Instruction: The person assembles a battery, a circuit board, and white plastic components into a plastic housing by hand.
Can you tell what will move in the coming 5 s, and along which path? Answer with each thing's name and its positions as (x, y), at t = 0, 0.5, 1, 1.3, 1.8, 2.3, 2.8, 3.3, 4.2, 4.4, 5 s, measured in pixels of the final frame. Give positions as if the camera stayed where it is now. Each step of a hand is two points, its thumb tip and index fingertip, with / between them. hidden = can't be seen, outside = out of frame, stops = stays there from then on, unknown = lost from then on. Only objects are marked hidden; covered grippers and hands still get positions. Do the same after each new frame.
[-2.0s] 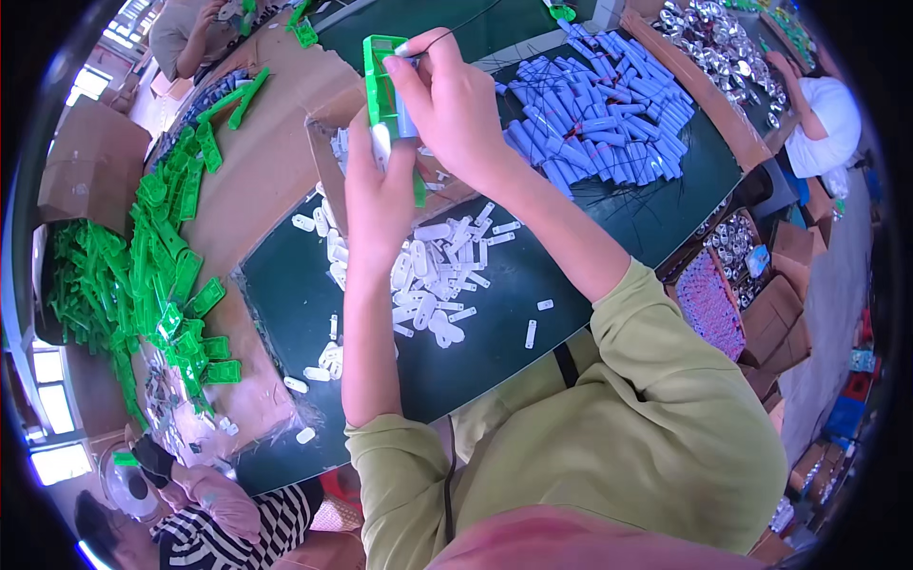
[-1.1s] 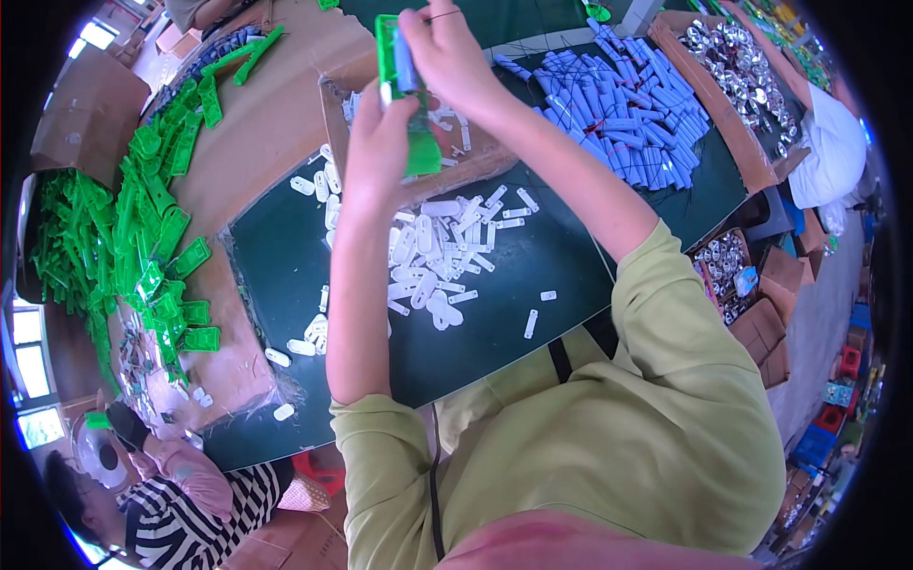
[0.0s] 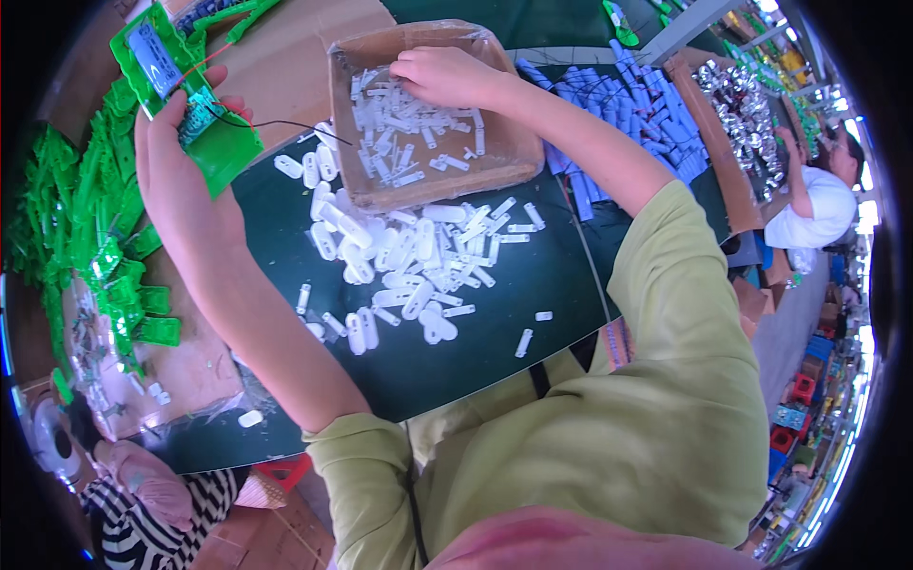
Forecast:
green plastic housing: (185, 100) (211, 97) (376, 35) (455, 58) (467, 77) (471, 80) (452, 75) (514, 1) hidden hidden hidden
blue cylindrical battery: (154, 60) (188, 45) (385, 18) (478, 54) (490, 52) (485, 46) (464, 37) outside hidden hidden hidden
small white plastic strip: hidden (399, 64) (527, 60) outside outside outside outside outside hidden hidden hidden
green housing with wired circuit board: hidden hidden hidden hidden hidden hidden hidden hidden (403, 89) (478, 155) (524, 196)
left hand: (177, 99)/(191, 73) (188, 88)/(211, 60) (366, 106)/(373, 28) (443, 123)/(444, 44) (461, 121)/(474, 64) (459, 107)/(479, 66) (451, 94)/(460, 57) (246, 87)/(211, 75) (404, 79)/(384, 32) (476, 123)/(415, 56) (401, 263)/(390, 224)
right hand: (406, 86)/(395, 79) (398, 83)/(407, 69) (545, 76)/(526, 47) (573, 2)/outside outside outside (496, 34)/outside outside (407, 58)/outside (514, 35)/(452, 9) (509, 184)/(474, 179)

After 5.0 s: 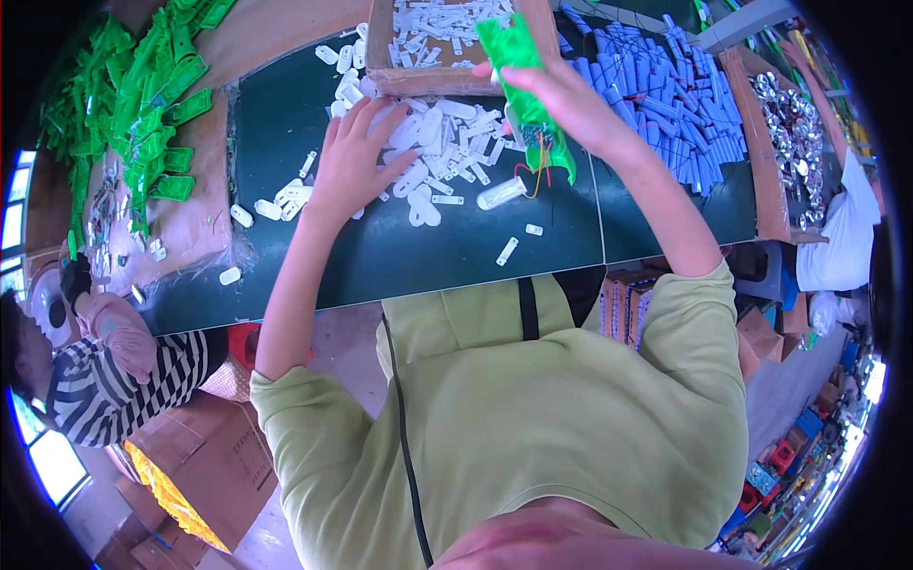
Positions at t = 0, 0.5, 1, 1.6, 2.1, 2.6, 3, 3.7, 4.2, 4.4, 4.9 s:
green housing with wired circuit board: (525, 93) (539, 90) (548, 88) (325, 122) (236, 149) (491, 15) (508, 103) (572, 71) (560, 77) stops
cardboard box of white strips: (449, 31) (449, 31) (449, 31) (449, 31) (449, 31) (449, 31) (449, 31) (470, 16) (455, 25) stops
handful of white oval parts: (364, 135) (326, 143) (243, 140) (207, 155) (181, 169) hidden hidden hidden hidden hidden hidden
handful of white oval parts: hidden (349, 56) (349, 56) (349, 56) (349, 56) (349, 56) (349, 56) (338, 81) (282, 84) (204, 110) hidden
left hand: (405, 148)/(402, 110) (348, 136)/(339, 121) (234, 101)/(245, 99) (189, 123)/(198, 117) (164, 134)/(169, 131) (74, 154)/(67, 162) (330, 68)/(339, 30) (360, 99)/(357, 75) (277, 50)/(288, 67) (188, 81)/(200, 83) (241, 74)/(238, 59)
right hand: (508, 72)/(483, 74) (529, 64)/(497, 62) (537, 57)/(510, 71) (299, 71)/(226, 142) (136, 89)/(210, 186) (495, 57)/(461, 27) (510, 61)/(472, 71) (596, 32)/(533, 46) (577, 45)/(522, 65) (582, 48)/(530, 67) (580, 51)/(531, 72)

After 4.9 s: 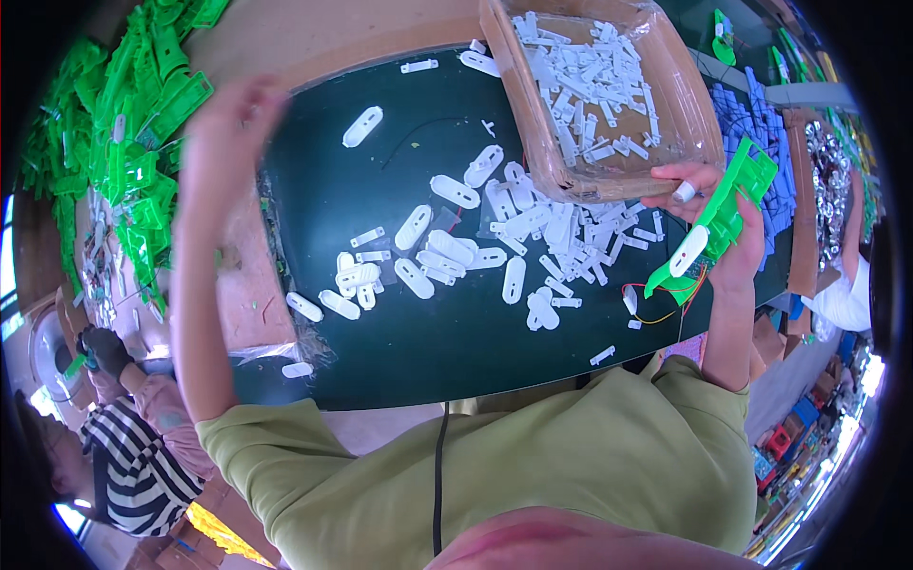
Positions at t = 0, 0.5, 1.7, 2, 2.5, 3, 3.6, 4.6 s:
green housing with wired circuit board: (718, 218) (729, 220) (705, 217) (707, 217) (708, 212) (703, 211) stops
cardboard box of white strips: (596, 94) (609, 96) (598, 116) (598, 122) (604, 127) (604, 130) (602, 133) (602, 94)
handful of white oval parts: hidden (457, 62) (498, 219) (271, 170) hidden hidden hidden hidden
handful of white oval parts: (441, 258) (441, 258) (441, 258) (441, 258) (441, 258) (427, 269) (449, 294) hidden
left hand: (254, 113)/(244, 87) (433, 82)/(435, 61) (507, 234)/(501, 222) (277, 169)/(264, 168) (234, 176)/(223, 133) (414, 271)/(419, 251) (444, 311)/(451, 293) (126, 221)/(105, 202)
right hand: (741, 188)/(687, 192) (756, 193)/(701, 192) (733, 178)/(682, 183) (732, 179)/(681, 185) (736, 181)/(688, 186) (726, 179)/(675, 185) (721, 178)/(669, 182) (722, 177)/(676, 183)

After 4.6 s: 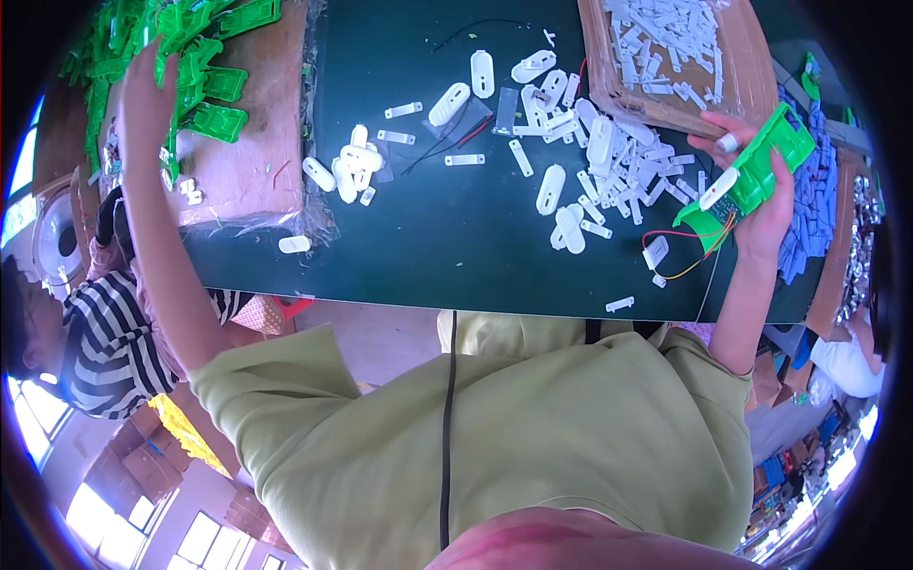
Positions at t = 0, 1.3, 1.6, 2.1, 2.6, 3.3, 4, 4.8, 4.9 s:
cardboard box of white strips: (673, 50) (690, 39) (687, 27) (680, 45) (683, 65) (683, 79) stops
handful of white oval parts: (351, 167) (140, 108) hidden hidden hidden hidden hidden hidden hidden
handful of white oval parts: (465, 90) (465, 90) (465, 90) (465, 90) (465, 90) (458, 52) (524, 62) (497, 22) (508, 29)
left hand: (175, 57)/(160, 38) (161, 104)/(146, 99) (223, 56)/(216, 19) (295, 105)/(291, 95) (377, 75)/(369, 52) (468, 57)/(439, 51) (531, 72)/(515, 53) (524, 42)/(489, 31) (530, 47)/(504, 34)
right hand: (775, 152)/(730, 142) (749, 156)/(708, 144) (761, 145)/(716, 129) (765, 149)/(718, 141) (765, 153)/(720, 143) (774, 131)/(731, 111) (755, 130)/(717, 112) (766, 139)/(718, 131) (760, 135)/(715, 124)

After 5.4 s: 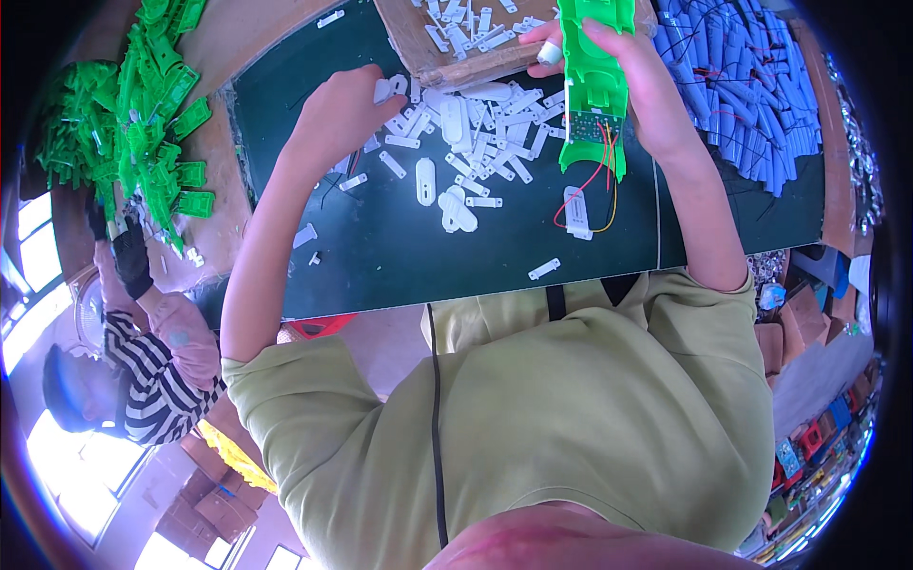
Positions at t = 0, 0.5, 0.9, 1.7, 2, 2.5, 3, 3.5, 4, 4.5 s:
green housing with wired circuit board: (596, 74) (605, 75) (635, 54) (606, 72) (599, 75) (598, 76) (597, 68) (603, 59) (594, 66) (585, 84)
cardboard box of white strips: (478, 26) (478, 23) (489, 22) (467, 37) (468, 34) (464, 35) (466, 33) (457, 18) (453, 49) (445, 63)
handful of white oval parts: (384, 90) (285, 72) hidden hidden hidden hidden hidden hidden hidden hidden
handful of white oval parts: hidden hidden hidden (407, 119) (446, 117) (416, 129) (401, 144) (467, 85) (132, 198) hidden
handful of white oval parts: hidden hidden hidden hidden hidden hidden hidden hidden (437, 186) (435, 166)
left hand: (398, 97)/(375, 92) (281, 75)/(278, 77) (127, 225)/(103, 241) (393, 130)/(393, 115) (425, 143)/(437, 133) (412, 147)/(428, 132) (391, 142)/(396, 133) (481, 100)/(482, 90) (143, 197)/(130, 187) (423, 164)/(435, 129)
right hand: (586, 25)/(546, 37) (603, 27)/(555, 52) outside/(580, 11) outside/(557, 8) outside/(553, 8) (585, 0)/(551, 20) outside outside outside outside

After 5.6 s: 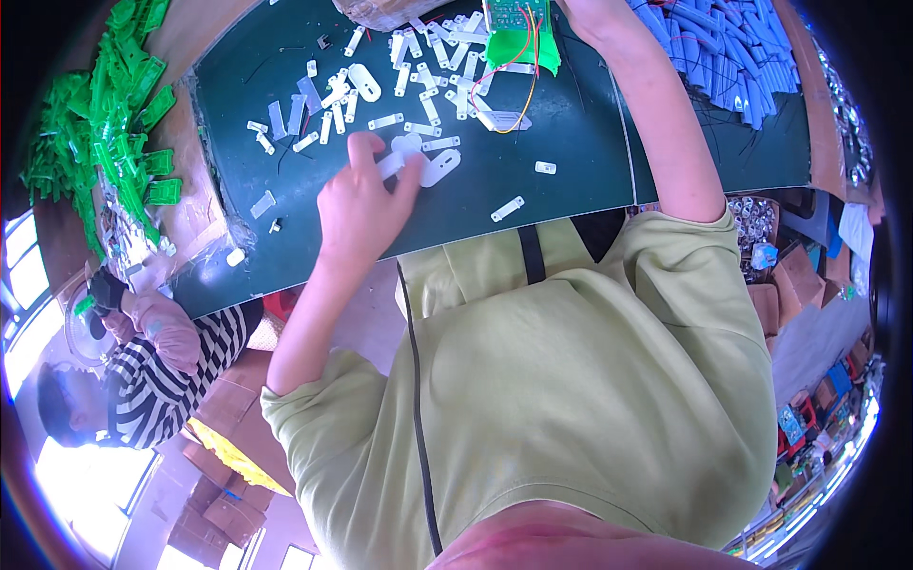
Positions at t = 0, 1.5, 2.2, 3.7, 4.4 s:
green housing with wired circuit board: (521, 21) outside outside outside outside
cardboard box of white strips: (392, 9) outside outside outside outside
handful of white oval parts: (411, 160) (101, 243) hidden hidden hidden
left hand: (417, 164)/(383, 158) (103, 244)/(100, 229) (121, 259)/(109, 242) (132, 244)/(126, 230) (130, 223)/(128, 221)

